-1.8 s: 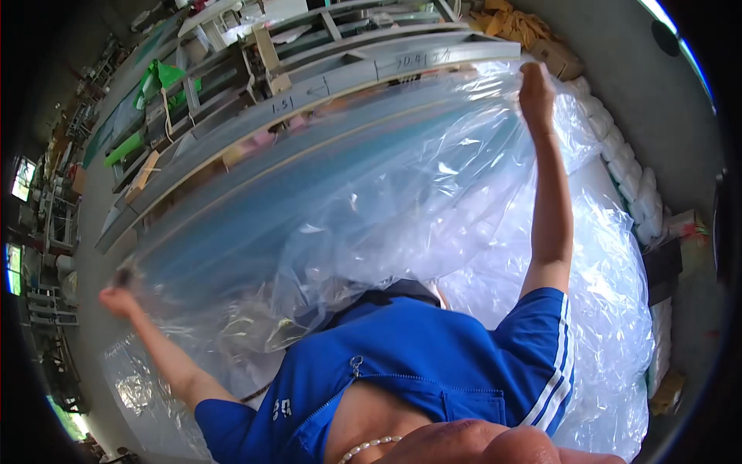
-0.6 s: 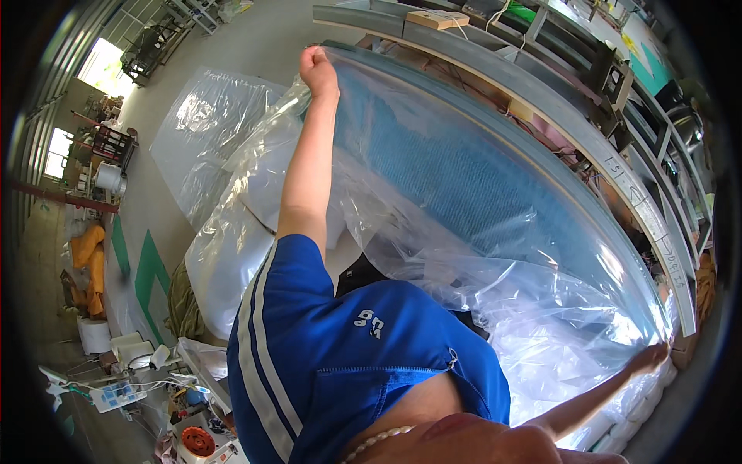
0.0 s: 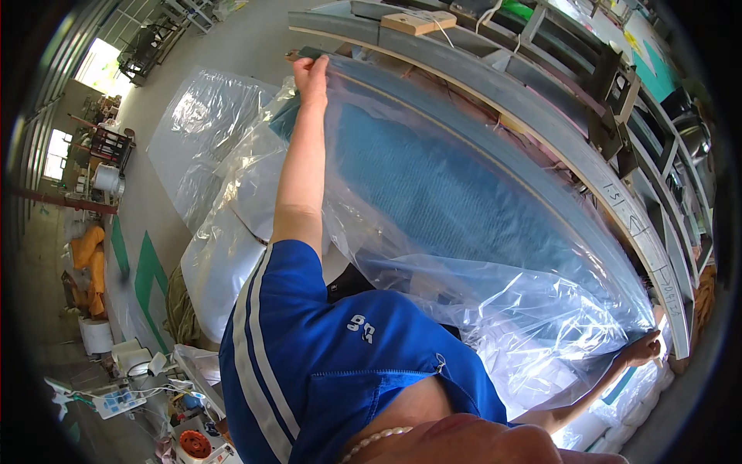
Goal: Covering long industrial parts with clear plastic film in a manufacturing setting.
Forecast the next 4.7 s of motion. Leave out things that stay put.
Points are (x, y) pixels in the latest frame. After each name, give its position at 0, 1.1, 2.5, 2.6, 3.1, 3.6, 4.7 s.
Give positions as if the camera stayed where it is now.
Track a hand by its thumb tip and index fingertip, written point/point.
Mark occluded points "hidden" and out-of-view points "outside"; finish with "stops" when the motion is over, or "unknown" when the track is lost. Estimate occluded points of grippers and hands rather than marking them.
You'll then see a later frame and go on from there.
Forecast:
large clear plastic film sheet: (470, 232) (494, 306) (518, 346) (519, 349) (514, 334) (532, 297) (539, 336)
left hand: (322, 56)/(314, 61) (523, 215)/(521, 224) (464, 182)/(442, 180) (476, 175)/(457, 173) (473, 173)/(457, 169) (387, 121)/(371, 110) (455, 331)/(468, 317)
right hand: (659, 326)/(656, 332) (552, 463)/(547, 463) (621, 357)/(615, 364) (614, 368)/(610, 373) (610, 369)/(609, 363) (633, 374)/(637, 366) (637, 360)/(637, 359)

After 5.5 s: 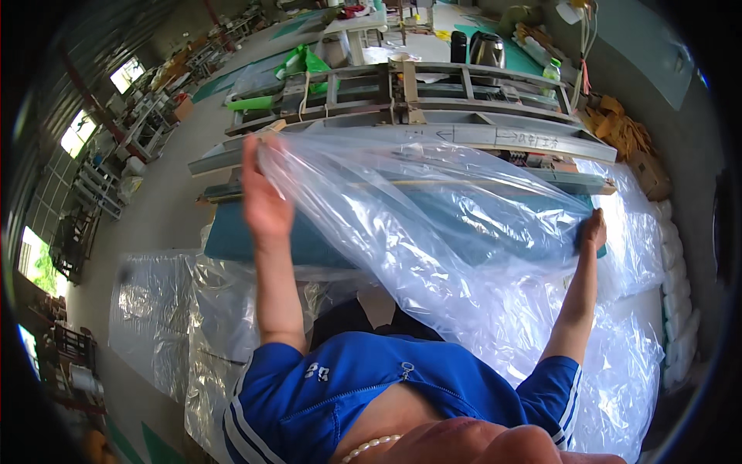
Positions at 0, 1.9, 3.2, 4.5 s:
large clear plastic film sheet: (452, 220) (331, 298) (381, 284) (366, 236)
left hand: (254, 183)/(260, 147) (128, 299)/(127, 295) (259, 239)/(246, 250) (151, 199)/(150, 198)
right hand: (594, 211)/(593, 213) (590, 210)/(593, 209) (616, 227)/(617, 223) (648, 173)/(649, 166)

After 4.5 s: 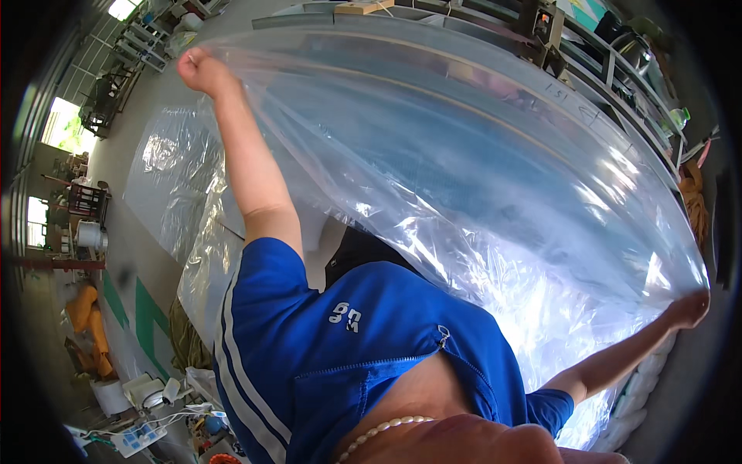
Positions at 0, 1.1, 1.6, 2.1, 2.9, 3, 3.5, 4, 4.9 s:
large clear plastic film sheet: (475, 186) (462, 191) (474, 213) (471, 243) (432, 204) (444, 210) (457, 223) (462, 221) (473, 192)
left hand: (198, 51)/(198, 50) (285, 60)/(279, 64) (340, 68)/(335, 74) (379, 99)/(371, 97) (323, 102)/(303, 88) (344, 118)/(327, 102) (381, 125)/(369, 121) (382, 115)/(381, 106) (331, 55)/(330, 55)
right hand: (702, 293)/(705, 288) (662, 245)/(661, 250) (662, 332)/(659, 328) (615, 251)/(626, 240) (598, 251)/(599, 253) (620, 269)/(621, 272) (626, 269)/(629, 271) (627, 272)/(630, 272) (640, 216)/(642, 212)

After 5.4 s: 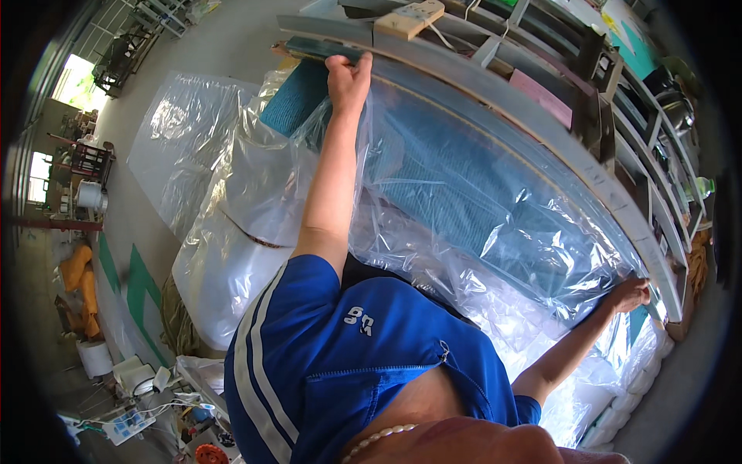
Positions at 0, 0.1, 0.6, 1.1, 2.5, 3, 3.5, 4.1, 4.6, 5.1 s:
large clear plastic film sheet: (487, 220) (485, 220) (484, 228) (483, 330) (551, 270) (550, 256) (449, 242) (457, 240) (462, 245) (479, 256)
left hand: (367, 56)/(349, 63) (366, 59)/(349, 62) (387, 87)/(395, 97) (470, 228)/(489, 228) (329, 168)/(324, 162) (286, 132)/(288, 122) (249, 81)/(240, 69) (341, 103)/(322, 100) (349, 97)/(337, 83) (323, 70)/(330, 64)
right hand: (649, 275)/(644, 291) (650, 279)/(644, 290) (630, 322)/(633, 324) (531, 239)/(537, 212) unknown

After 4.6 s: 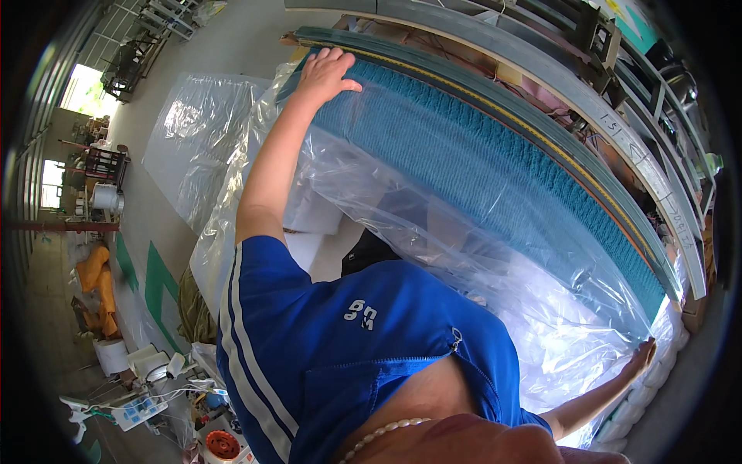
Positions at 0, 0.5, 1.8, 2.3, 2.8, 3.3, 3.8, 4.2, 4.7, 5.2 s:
large clear plastic film sheet: (475, 220) (493, 230) (514, 220) (526, 228) (519, 264) (484, 238) (473, 219) (481, 223) (490, 216) (487, 210)
left hand: (359, 80)/(347, 68) (334, 55)/(340, 50) (325, 39)/(322, 42) (293, 42)/(293, 46) (398, 82)/(387, 81) (404, 151)/(398, 131) (362, 81)/(337, 59) (387, 108)/(360, 82) (402, 82)/(387, 79) (347, 56)/(355, 66)
right hand: (651, 345)/(650, 340) (646, 363)/(649, 358) (672, 289)/(673, 297) (666, 284)/(659, 287) (648, 342)/(652, 346) (608, 292)/(612, 291) (616, 319)/(620, 322) (629, 340)/(632, 340) (633, 333)/(635, 334) (641, 331)/(639, 331)

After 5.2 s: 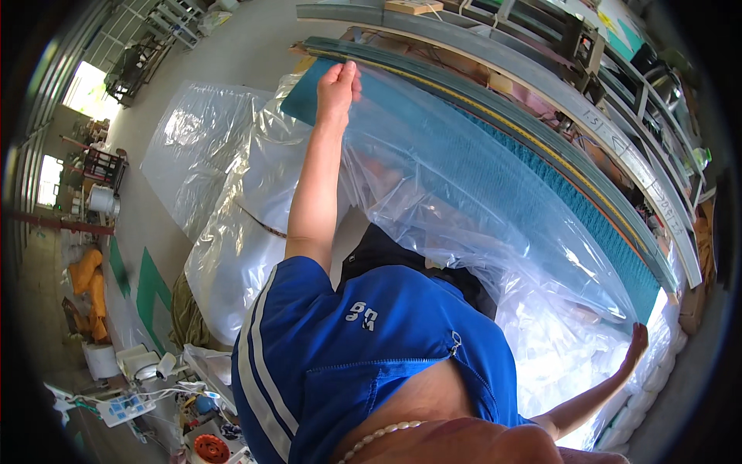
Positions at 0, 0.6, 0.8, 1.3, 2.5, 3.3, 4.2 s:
large clear plastic film sheet: (481, 209) (492, 184) (489, 176) (491, 190) (470, 238) (476, 293) (413, 248)
left hand: (353, 64)/(359, 73) (352, 45)/(350, 48) (350, 44)/(347, 48) (344, 47)/(337, 55) (370, 235)/(379, 214) (311, 132)/(314, 129) (265, 175)/(269, 173)
right hand: (639, 325)/(637, 326) (659, 260)/(661, 262) (660, 244)/(661, 251) (663, 264)/(663, 273) (548, 294)/(556, 289) (548, 420)/(547, 422) (503, 235)/(512, 223)

